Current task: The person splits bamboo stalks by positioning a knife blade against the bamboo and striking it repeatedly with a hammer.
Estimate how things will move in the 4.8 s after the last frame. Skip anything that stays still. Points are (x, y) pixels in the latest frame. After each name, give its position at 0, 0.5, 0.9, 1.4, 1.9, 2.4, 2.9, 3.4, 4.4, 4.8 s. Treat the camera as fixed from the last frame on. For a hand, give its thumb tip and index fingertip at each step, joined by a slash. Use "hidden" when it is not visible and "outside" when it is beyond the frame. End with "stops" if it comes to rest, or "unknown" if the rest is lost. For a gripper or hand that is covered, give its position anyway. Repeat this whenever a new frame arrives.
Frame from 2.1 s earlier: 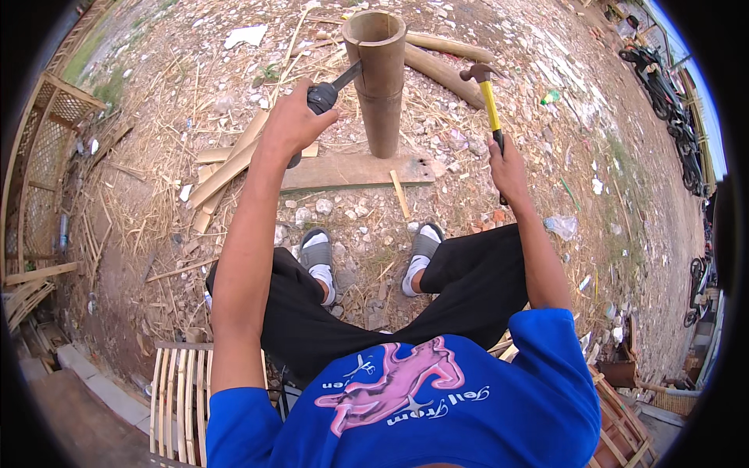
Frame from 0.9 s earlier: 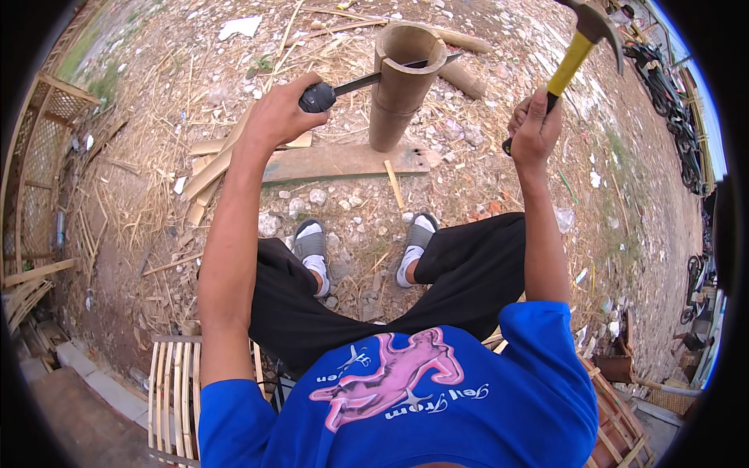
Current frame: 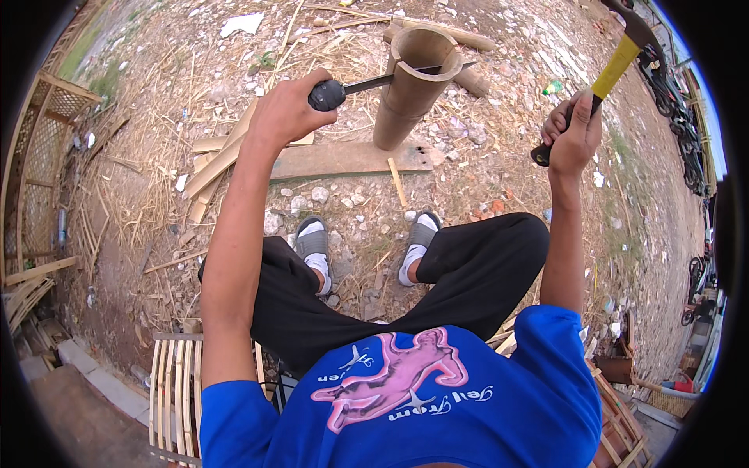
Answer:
yellow-handled claw hammer: (607, 80) (496, 106) (580, 100) (497, 110) (446, 125) (432, 130) (419, 123) (439, 124) (447, 112) (441, 130)
large knife with black-wrapped handle: (353, 88) (361, 89) (362, 87) (365, 91) (382, 93) (355, 90) (344, 90) (360, 93) (358, 101) (358, 100)
thick hollow bamboo section: (410, 92) (416, 90) (417, 90) (419, 92) (412, 102) (384, 97) (371, 97) (386, 97) stops
left hand: (333, 114)/(329, 84) (338, 116)/(333, 88) (336, 115)/(331, 87) (343, 117)/(337, 90) (360, 123)/(344, 94) (342, 122)/(323, 98) (334, 121)/(313, 102) (348, 122)/(328, 103) stops
right hand: (566, 97)/(551, 107) (497, 122)/(500, 135) (535, 114)/(523, 122) (498, 128)/(499, 141) (462, 151)/(465, 158) (438, 162)/(446, 163) (429, 153)/(435, 156) (443, 148)/(451, 149) (448, 140)/(453, 149) (443, 160)/(450, 161)

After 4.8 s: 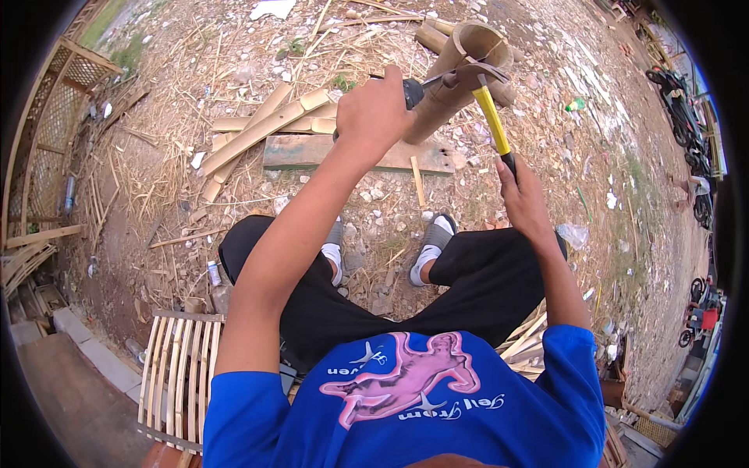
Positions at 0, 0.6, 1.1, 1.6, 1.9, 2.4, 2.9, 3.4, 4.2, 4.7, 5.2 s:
yellow-handled claw hammer: (497, 131) (522, 139) (537, 151) (496, 135) (480, 148) (495, 188) (487, 168) (466, 211) (424, 176) (441, 169) (443, 168)
large knife with black-wrapped handle: (426, 85) (448, 64) (436, 54) (303, 88) (279, 144) (285, 169) (302, 161) (291, 173) stops
thick hollow bamboo section: (451, 91) (453, 81) (440, 75) (357, 91) (342, 118) (343, 127) (348, 120) (338, 127) stops
left hand: (409, 110)/(389, 87) (462, 86)/(457, 37) (457, 84)/(453, 53) (326, 102)/(318, 102) (304, 146)/(297, 148) (313, 184)/(289, 159) (343, 171)/(322, 149) (448, 177)/(428, 177) (409, 133)/(388, 135) (421, 123)/(400, 129) (423, 119)/(404, 122)
right hand: (497, 161)/(501, 164) (532, 170)/(531, 174) (545, 181)/(543, 181) (508, 166)/(512, 166) (501, 174)/(505, 172) (513, 207)/(510, 200) (506, 192)/(504, 189) (484, 227)/(474, 224) (448, 196)/(454, 210) (463, 188)/(472, 203) (463, 189)/(469, 205)

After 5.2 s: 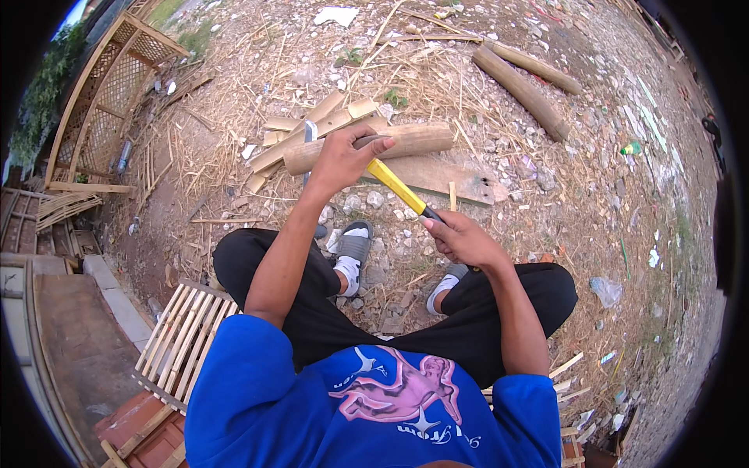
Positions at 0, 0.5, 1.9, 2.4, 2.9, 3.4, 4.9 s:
yellow-handled claw hammer: (407, 195) (404, 192) (398, 188) (402, 188) (404, 189) (406, 197) (440, 206)
left hand: (389, 143)/(376, 146) (389, 139)/(375, 144) (359, 132)/(359, 157) (367, 141)/(366, 155) (360, 141)/(362, 159) (369, 141)/(368, 159) (348, 92)/(358, 89)
right hand: (426, 221)/(436, 238) (425, 216)/(432, 235) (426, 213)/(433, 198) (428, 210)/(434, 195) (427, 213)/(434, 197) (427, 221)/(436, 208) (451, 230)/(460, 222)

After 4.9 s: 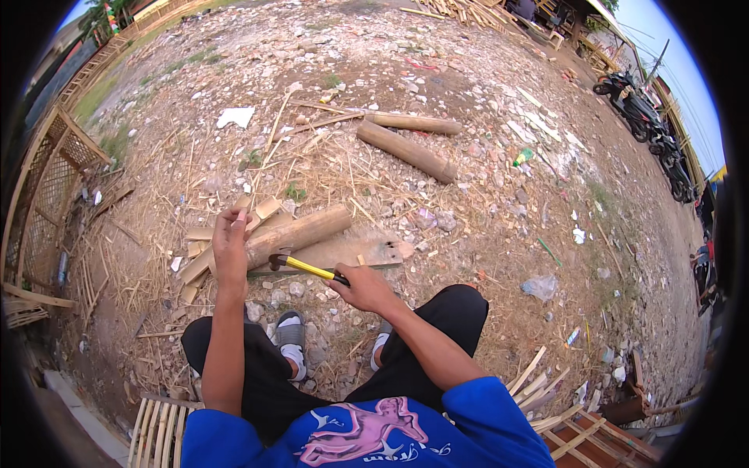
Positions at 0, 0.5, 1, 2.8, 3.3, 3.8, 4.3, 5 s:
yellow-handled claw hammer: (317, 271) (305, 281) (294, 273) (305, 271) (336, 270) (364, 269) (367, 234) (334, 252)
large knife with black-wrapped handle: (232, 283) (232, 283) (232, 283) (221, 234) (309, 175) (326, 160) (330, 182) (330, 181)
thick hollow bamboo section: (284, 238) (284, 238) (284, 238) (277, 208) (349, 175) (361, 172) stops
left hand: (230, 214)/(237, 208) (210, 336)/(203, 336) (222, 338)/(216, 338) (223, 264)/(217, 264) (286, 209)/(280, 188) (316, 201)/(317, 186) (314, 212)/(300, 201) (287, 215)/(276, 204)
right hand: (329, 286)/(337, 278) (312, 301)/(309, 296) (304, 294)/(302, 290) (317, 297)/(314, 294) (346, 293)/(344, 289) (373, 292)/(367, 280) (369, 266)/(374, 246) (332, 263)/(333, 254)

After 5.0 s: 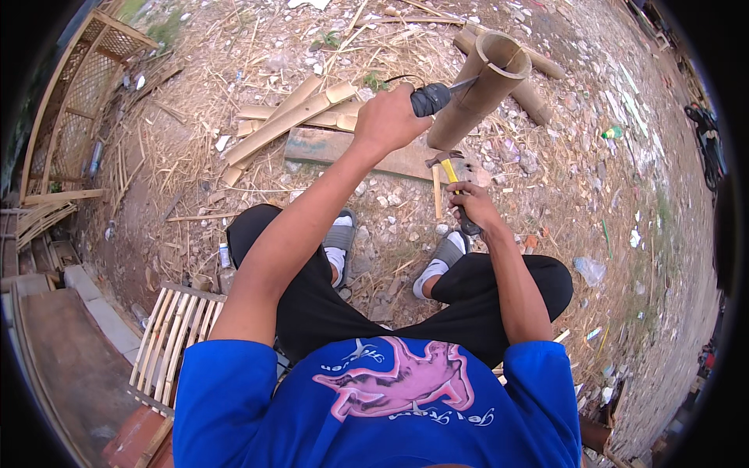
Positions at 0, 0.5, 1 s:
yellow-handled claw hammer: (454, 183) (415, 144) (425, 135)
large knife with black-wrapped handle: (451, 91) (433, 73) (435, 75)
thick hollow bamboo section: (474, 96) (450, 71) (447, 73)
left hand: (425, 122)/(408, 102) (411, 103)/(396, 85) (414, 103)/(398, 90)
right hand: (450, 197)/(449, 184) (415, 133)/(420, 139) (420, 117)/(419, 131)

